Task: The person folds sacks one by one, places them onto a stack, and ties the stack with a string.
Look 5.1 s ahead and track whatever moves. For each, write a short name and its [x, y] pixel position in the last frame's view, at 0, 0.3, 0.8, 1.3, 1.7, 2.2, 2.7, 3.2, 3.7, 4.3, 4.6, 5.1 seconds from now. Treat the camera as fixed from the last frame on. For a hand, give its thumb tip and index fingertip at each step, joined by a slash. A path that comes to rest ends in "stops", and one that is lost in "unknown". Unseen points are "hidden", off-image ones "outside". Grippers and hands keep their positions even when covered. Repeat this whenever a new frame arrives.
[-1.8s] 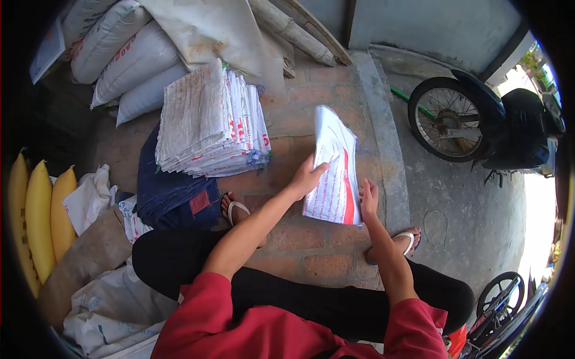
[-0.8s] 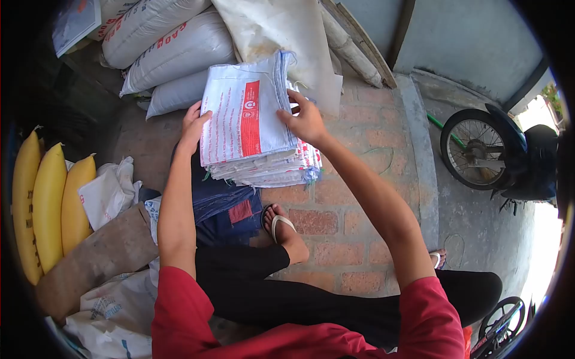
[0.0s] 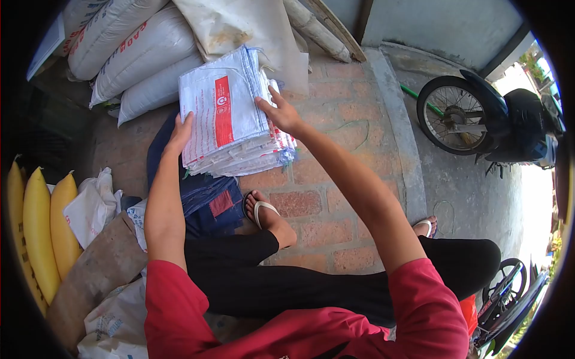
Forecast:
white woven sack with red lettering: hidden hidden hidden outside outside [434, 357] [536, 163] [386, 151] [383, 152] [388, 138] [386, 139] [376, 150]
left hand: [189, 111]/[184, 110] [145, 121]/[154, 125] [110, 96]/[115, 91] [327, 4]/[331, 0] [367, 47]/[367, 47] [355, 36]/[356, 36] [426, 73]/[423, 76] [339, 180]/[326, 178] [367, 183]/[358, 182] [394, 149]/[390, 149] [370, 143]/[366, 143] [335, 152]/[327, 151]
right hand: [259, 101]/[275, 89] [362, 149]/[359, 140] [478, 165]/[475, 158] [437, 332]/[439, 328] outside [455, 349]/[454, 349] [514, 168]/[514, 166] [373, 200]/[371, 198] [400, 200]/[406, 203] [395, 190]/[399, 189] [394, 193]/[398, 186] [390, 203]/[399, 203]

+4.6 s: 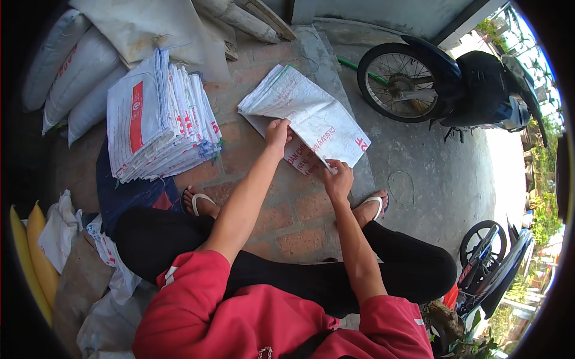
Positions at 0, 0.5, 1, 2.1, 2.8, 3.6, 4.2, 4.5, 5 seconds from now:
white woven sack with red lettering: [305, 115] [304, 127] [306, 126] [342, 149] [338, 113] [140, 109] [146, 109] stops
thin green string: [276, 105] [276, 105] [276, 105] [276, 105] [276, 105] [276, 105] [276, 105] [276, 105] [193, 116]
left hand: [290, 122]/[288, 123] [263, 136]/[257, 137] [254, 117]/[251, 120] [314, 155]/[310, 143] [293, 126]/[299, 126] [115, 156]/[110, 147] [110, 164]/[111, 160] [127, 157]/[127, 148] [121, 149]/[120, 147]
right hand: [326, 170]/[329, 163] [328, 181]/[339, 179] [334, 180]/[341, 183] [352, 176]/[348, 180] [365, 133]/[356, 127] [151, 119]/[170, 106] [248, 111]/[250, 114] [238, 126]/[236, 113] [228, 116]/[235, 121]

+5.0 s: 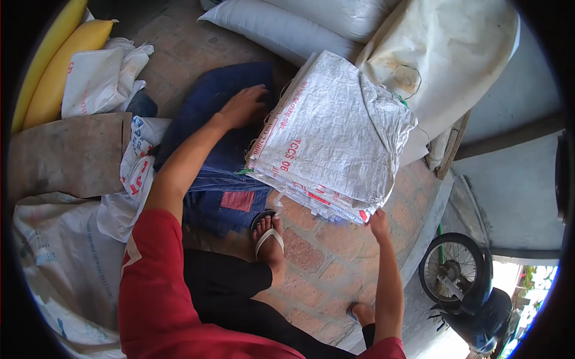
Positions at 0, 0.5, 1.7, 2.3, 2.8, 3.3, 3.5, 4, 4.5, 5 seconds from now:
thin green string: [343, 170] [263, 90] [359, 130] [371, 134] [345, 123] [341, 121] [337, 118] [339, 122] [343, 113] [353, 131]
left hand: [264, 112]/[263, 107] [268, 78]/[256, 86] [336, 140]/[330, 135] [345, 111]/[335, 106] [366, 112]/[359, 106] [337, 83]/[345, 87] [325, 109]/[329, 111] [352, 117]/[355, 113] [339, 101]/[331, 101] [350, 125]/[344, 126]
right hand: [370, 207]/[368, 214] [430, 192]/[419, 191] [391, 127]/[379, 109] [353, 137]/[361, 112] [335, 122]/[335, 128] [351, 120]/[341, 125] [355, 115]/[344, 120] [350, 131]/[344, 128] [357, 120]/[352, 119] [363, 137]/[357, 129]

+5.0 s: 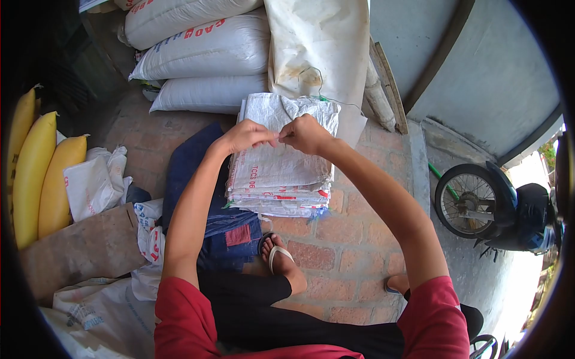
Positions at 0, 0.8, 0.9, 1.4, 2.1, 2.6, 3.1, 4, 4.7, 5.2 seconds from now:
left hand: [271, 136]/[271, 139] [276, 123]/[285, 129] [276, 123]/[282, 127] [255, 129]/[254, 130] [254, 144]/[258, 140] [260, 130]/[255, 136] [251, 109]/[249, 121] [266, 125]/[264, 131] [268, 143]/[265, 140] [280, 153]/[276, 151]
right hand: [286, 139]/[281, 135] [290, 132]/[281, 127] [289, 130]/[282, 124] [298, 136]/[301, 136] [288, 122]/[285, 127] [276, 123]/[283, 127] [287, 114]/[287, 119] [280, 144]/[279, 136] [279, 142]/[281, 149] [283, 146]/[279, 145]

